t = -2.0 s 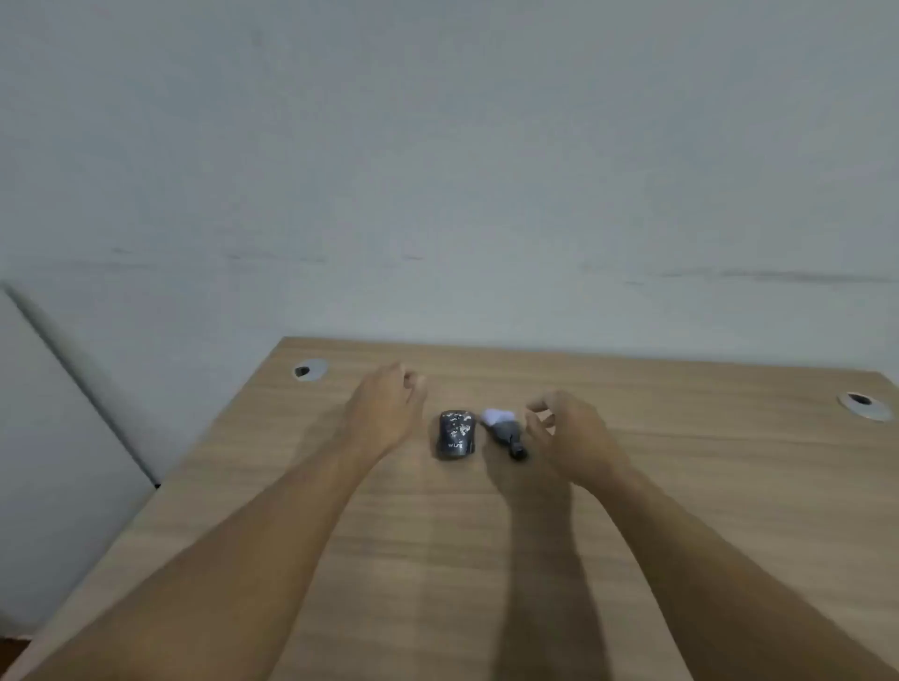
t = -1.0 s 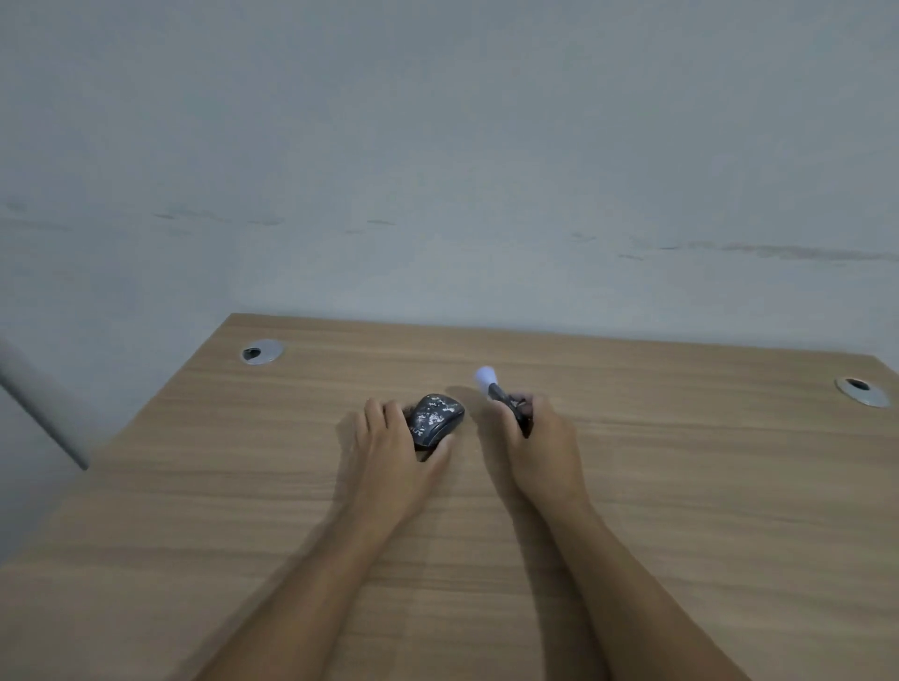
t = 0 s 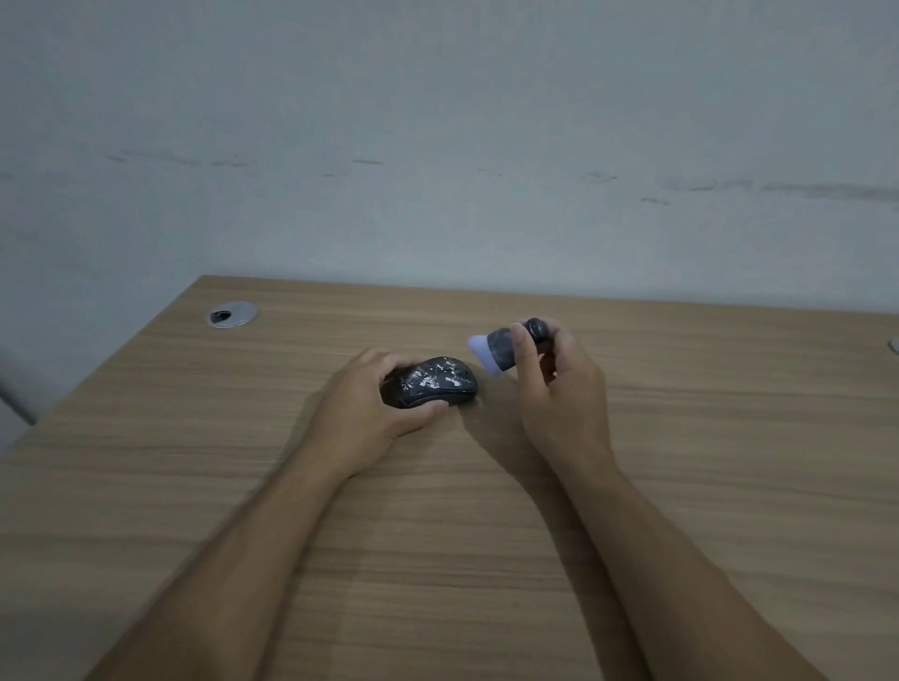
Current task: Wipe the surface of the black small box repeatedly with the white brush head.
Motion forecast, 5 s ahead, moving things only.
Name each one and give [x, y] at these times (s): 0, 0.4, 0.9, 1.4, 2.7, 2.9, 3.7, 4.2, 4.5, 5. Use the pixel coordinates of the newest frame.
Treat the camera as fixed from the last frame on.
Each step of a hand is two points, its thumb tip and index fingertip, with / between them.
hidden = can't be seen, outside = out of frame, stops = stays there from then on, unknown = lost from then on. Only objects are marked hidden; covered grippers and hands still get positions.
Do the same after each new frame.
black-handled brush with white bristles: [507, 345] [509, 350] [488, 359] [493, 365] [496, 369] [495, 345] [501, 351] [449, 360] [497, 355] [484, 359]
right hand: [522, 333]/[520, 334] [519, 338]/[520, 343] [505, 348]/[505, 355] [503, 351]/[501, 357] [506, 351]/[505, 356] [511, 336]/[508, 342] [513, 339]/[512, 344] [457, 351]/[465, 348] [510, 340]/[509, 347] [494, 345]/[496, 345]

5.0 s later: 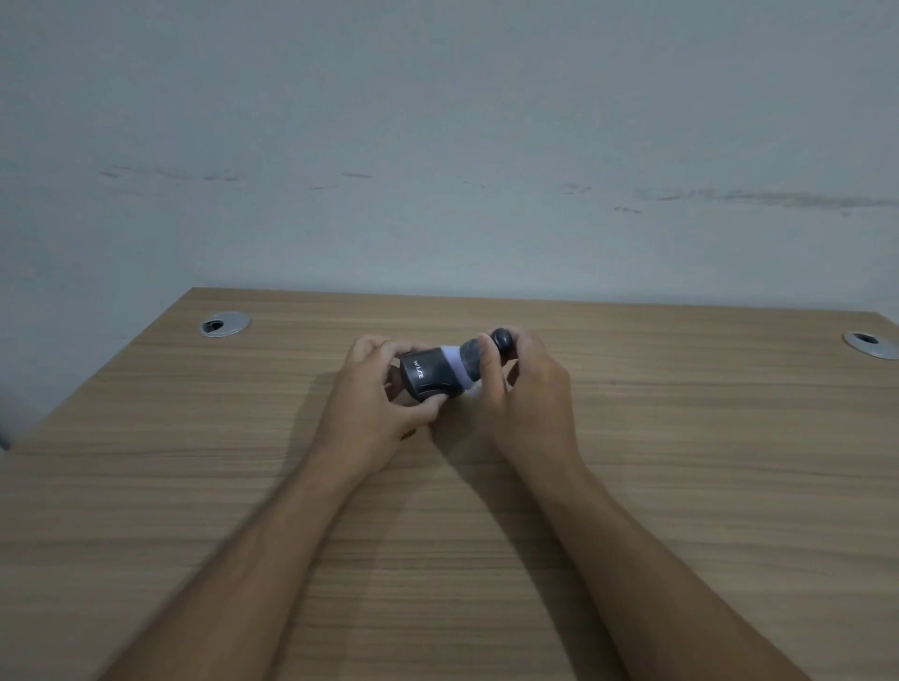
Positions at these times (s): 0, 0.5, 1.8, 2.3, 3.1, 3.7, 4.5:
black computer mouse: [431, 374] [423, 375] [416, 365] [423, 364] [435, 373] [448, 368] [436, 372]
black-handled brush with white bristles: [478, 355] [447, 356] [461, 349] [488, 339] [474, 346] [510, 348] [469, 353]
left hand: [441, 400]/[430, 349] [437, 400]/[423, 365] [438, 383]/[413, 354] [438, 389]/[419, 342] [417, 393]/[437, 331] [433, 388]/[455, 332] [447, 398]/[432, 342]
right hand: [488, 341]/[489, 342] [464, 341]/[467, 342] [479, 347]/[473, 338] [505, 336]/[503, 338] [488, 334]/[490, 338] [522, 331]/[520, 340] [489, 333]/[487, 342]

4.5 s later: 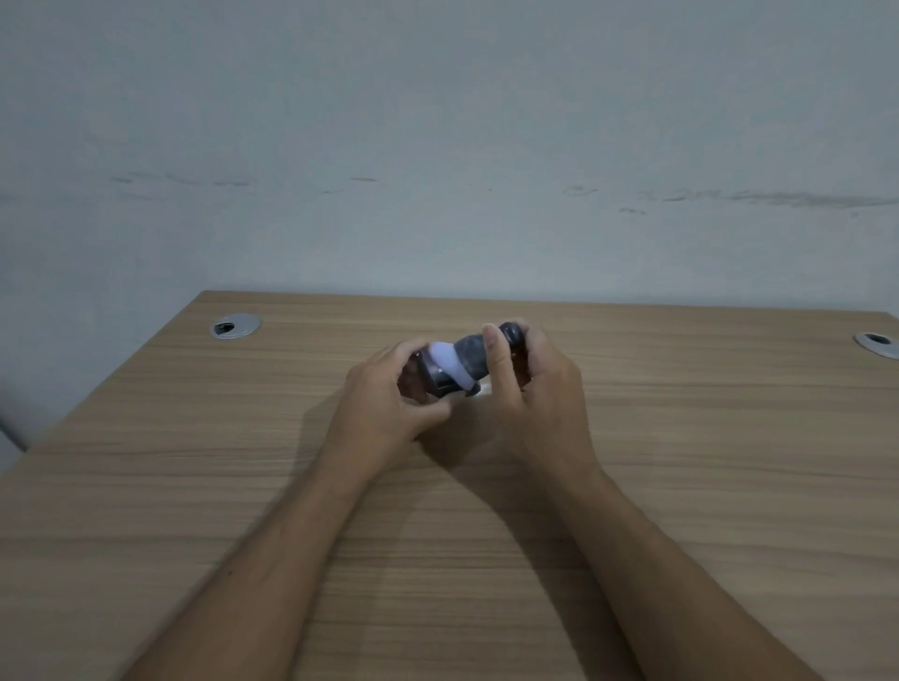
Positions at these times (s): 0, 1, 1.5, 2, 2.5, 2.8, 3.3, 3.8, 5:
black computer mouse: [442, 374] [441, 370] [425, 355] [428, 360] [433, 355] [450, 369] [448, 367] [437, 365] [452, 360]
black-handled brush with white bristles: [475, 354] [451, 352] [442, 361] [482, 355] [461, 358] [464, 341] [475, 340] [462, 355] [510, 336]
left hand: [453, 399]/[439, 343] [453, 378]/[434, 349] [442, 385]/[427, 346] [443, 381]/[424, 345] [444, 395]/[432, 342] [445, 408]/[441, 350] [456, 393]/[450, 328] [446, 398]/[441, 326] [453, 395]/[437, 341]
right hand: [495, 335]/[493, 343] [472, 349]/[466, 342] [462, 356]/[458, 348] [494, 345]/[493, 343] [477, 346]/[476, 349] [475, 341]/[472, 332] [493, 332]/[492, 336] [484, 338]/[483, 345] [529, 326]/[527, 336]

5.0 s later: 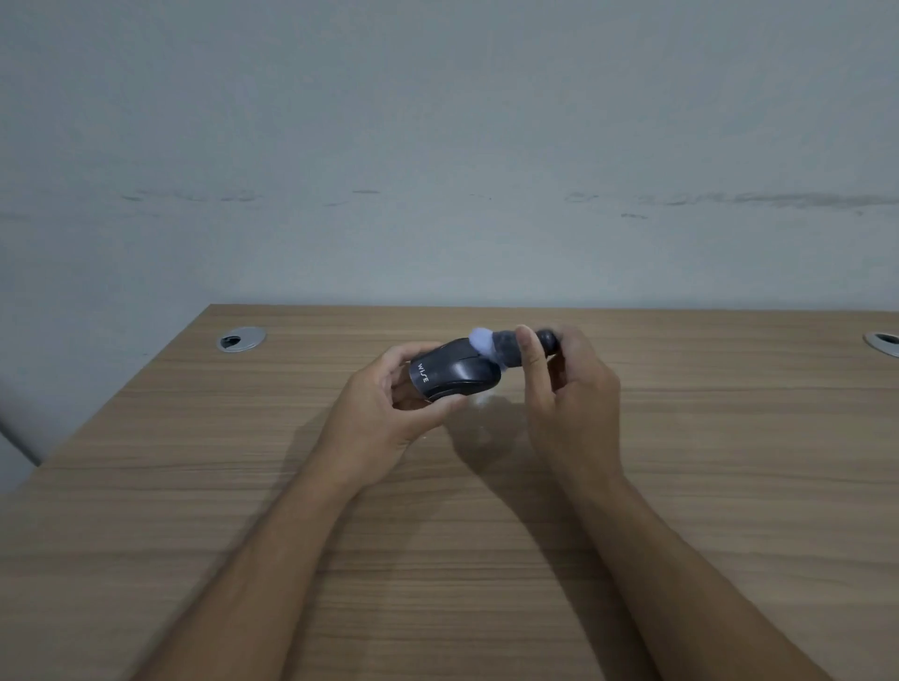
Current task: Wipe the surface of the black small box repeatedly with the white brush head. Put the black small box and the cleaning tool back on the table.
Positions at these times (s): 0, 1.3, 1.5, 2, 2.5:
black computer mouse: [455, 369] [442, 375] [445, 381] [425, 367] [428, 385]
black-handled brush with white bristles: [513, 345] [499, 356] [493, 353] [459, 370] [516, 376]
left hand: [457, 404]/[440, 351] [442, 410]/[437, 352] [434, 412]/[451, 354] [438, 403]/[417, 359] [454, 399]/[407, 388]
right hand: [531, 334]/[530, 344] [511, 340]/[515, 351] [507, 343]/[507, 346] [478, 355]/[476, 357] [508, 396]/[504, 363]

